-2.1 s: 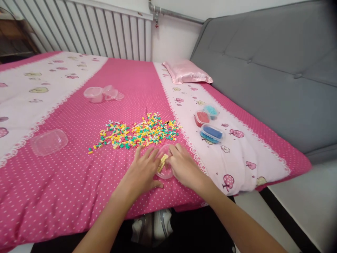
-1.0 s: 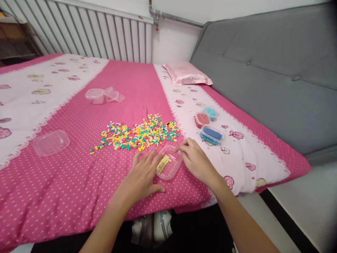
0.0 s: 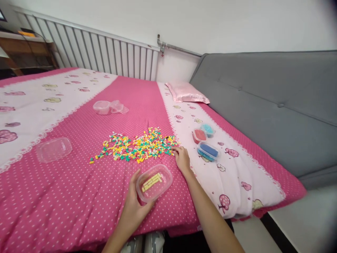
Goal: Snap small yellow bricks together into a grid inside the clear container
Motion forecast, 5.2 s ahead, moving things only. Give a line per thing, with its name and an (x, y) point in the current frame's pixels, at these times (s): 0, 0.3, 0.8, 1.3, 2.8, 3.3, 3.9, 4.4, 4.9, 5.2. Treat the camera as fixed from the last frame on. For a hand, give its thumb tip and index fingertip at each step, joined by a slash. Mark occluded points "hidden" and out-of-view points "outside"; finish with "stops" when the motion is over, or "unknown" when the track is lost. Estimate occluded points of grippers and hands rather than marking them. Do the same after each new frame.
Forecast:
clear plastic container: (154, 183) (156, 184) (160, 184) (163, 183) stops
grid of pale yellow bricks: (152, 182) (152, 182) (155, 183) (158, 182) (161, 176) stops
left hand: (153, 193)/(141, 172) (155, 195)/(143, 173) (161, 198)/(148, 176) (167, 200)/(153, 179) (176, 202)/(165, 173) (175, 202)/(166, 174) (175, 202)/(165, 177) (175, 202)/(166, 172) unknown
right hand: (171, 150)/(174, 146) (172, 152)/(174, 148) (174, 150)/(176, 148) (173, 151)/(172, 150) (162, 173)/(166, 172) (162, 172)/(166, 172) (164, 172)/(166, 172) (162, 171)/(163, 171) (161, 172)/(162, 172) (166, 169)/(163, 169)

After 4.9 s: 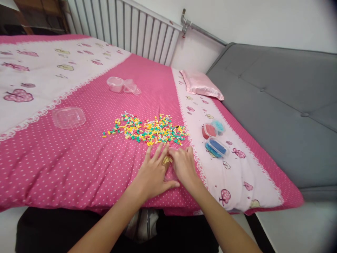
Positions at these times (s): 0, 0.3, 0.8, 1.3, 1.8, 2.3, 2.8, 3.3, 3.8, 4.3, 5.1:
clear plastic container: (170, 165) (170, 165) (171, 164) (171, 162) (170, 160) (166, 154) stops
right hand: (168, 157)/(169, 156) (174, 155)/(171, 154) (177, 153)/(171, 153) (177, 159)/(172, 166) (178, 154)/(171, 160) (187, 129)/(182, 131) (172, 121)/(170, 121) (162, 135)/(160, 132) (158, 136)/(158, 133) (156, 135)/(156, 135) (163, 126)/(165, 125)

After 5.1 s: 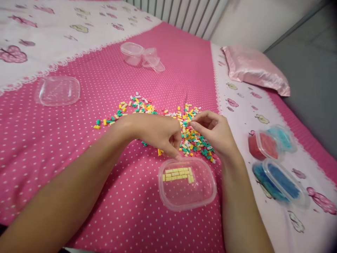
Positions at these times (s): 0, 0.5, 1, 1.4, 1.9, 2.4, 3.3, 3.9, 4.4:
clear plastic container: (187, 183) (182, 185) (177, 186) (179, 188) (180, 190) (182, 190) stops
small pale yellow brick: (190, 124) (182, 183) (173, 193) (170, 193) (170, 193) (170, 192) stops
left hand: (177, 158)/(174, 160) (162, 163)/(154, 168) (156, 161)/(154, 162) (158, 164)/(154, 163) (156, 163)/(156, 166) (157, 162)/(159, 165) (161, 166)/(158, 163) (167, 131)/(167, 134) (169, 124)/(169, 124)
right hand: (190, 124)/(193, 123) (193, 179)/(186, 184) (184, 186)/(183, 195) (184, 185)/(178, 193) (184, 187)/(182, 196) (181, 189)/(178, 193) (180, 185)/(179, 195) (194, 122)/(198, 121) (179, 136)/(176, 135)

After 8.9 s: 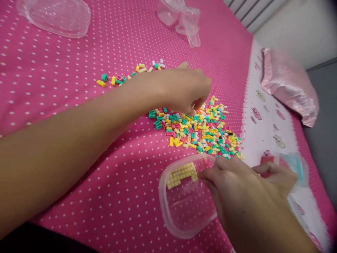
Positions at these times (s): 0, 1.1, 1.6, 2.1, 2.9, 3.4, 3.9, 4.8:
right hand: (209, 188)/(205, 189) (211, 183)/(207, 186) (203, 181)/(204, 191) (209, 184)/(205, 189) (202, 123)/(199, 121) (201, 125)/(198, 125) (202, 126)/(196, 124) (225, 145)/(220, 146)

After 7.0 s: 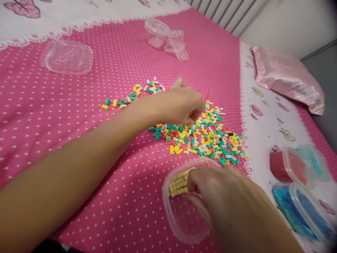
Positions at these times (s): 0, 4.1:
left hand: (186, 119)/(189, 123) (178, 184)/(190, 179)

